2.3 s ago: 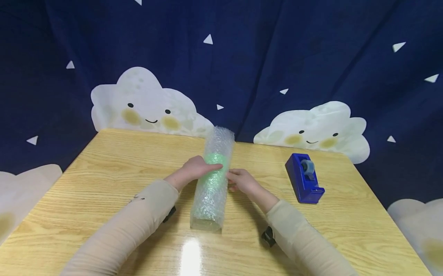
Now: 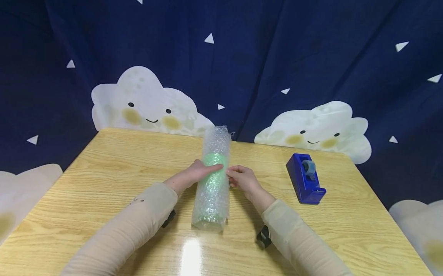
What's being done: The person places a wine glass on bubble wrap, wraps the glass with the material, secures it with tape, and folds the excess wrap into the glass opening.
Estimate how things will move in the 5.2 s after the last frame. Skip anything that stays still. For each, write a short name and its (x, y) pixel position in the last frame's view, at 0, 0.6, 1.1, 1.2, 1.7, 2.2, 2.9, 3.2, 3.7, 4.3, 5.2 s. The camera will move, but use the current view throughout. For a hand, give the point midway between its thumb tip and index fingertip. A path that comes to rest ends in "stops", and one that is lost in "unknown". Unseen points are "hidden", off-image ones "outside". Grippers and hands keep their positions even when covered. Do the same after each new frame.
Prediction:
green glass in bubble wrap: (213, 178) (212, 178) (214, 178) (215, 178) (216, 178) (217, 178) (223, 179) stops
left hand: (211, 162) (209, 162) (212, 165) (214, 166) (217, 167) (217, 166) (224, 168) (223, 168) stops
right hand: (228, 171) (228, 171) (229, 171) (229, 171) (229, 173) (230, 172) (238, 172) (247, 177) (298, 172) (319, 189) (319, 185)

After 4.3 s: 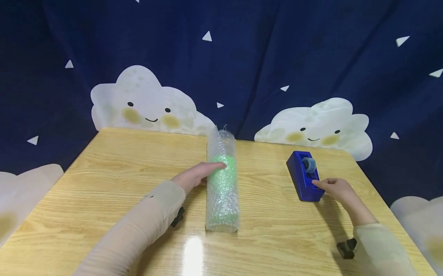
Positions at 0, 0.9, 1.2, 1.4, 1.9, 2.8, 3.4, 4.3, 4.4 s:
right hand: (319, 186) (319, 182) (321, 181) (323, 179) (322, 180) (330, 187) (327, 193) (323, 197) (324, 197)

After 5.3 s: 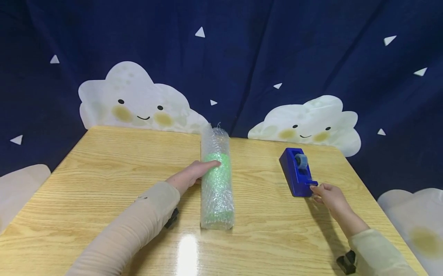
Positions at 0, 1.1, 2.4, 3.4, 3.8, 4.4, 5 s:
piece of clear tape: hidden hidden hidden (319, 195) (304, 189) (284, 184) (249, 172)
right hand: (318, 192) (316, 190) (315, 190) (325, 197) (307, 192) (282, 183) (256, 175)

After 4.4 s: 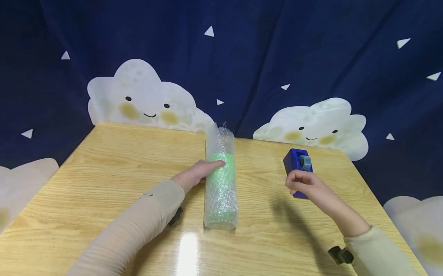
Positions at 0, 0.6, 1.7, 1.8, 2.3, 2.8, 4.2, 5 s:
piece of clear tape: (289, 186) (254, 173) (244, 168) (239, 170) (222, 167) (226, 168) hidden hidden
right hand: (288, 185) (261, 176) (251, 172) (244, 171) (228, 173) (232, 173) (233, 178) (233, 179)

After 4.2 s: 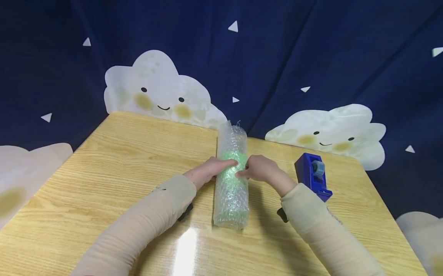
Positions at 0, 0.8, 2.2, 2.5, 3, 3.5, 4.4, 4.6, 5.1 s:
green glass in bubble wrap: (231, 175) (231, 174) (230, 174) (232, 174) (237, 168) (246, 159) (251, 150) stops
left hand: (230, 161) (229, 161) (229, 162) (232, 162) (237, 155) (245, 149) (245, 150) (246, 152) (242, 143)
right hand: (244, 178) (244, 179) (249, 179) (245, 167) (249, 161) (257, 152) stops

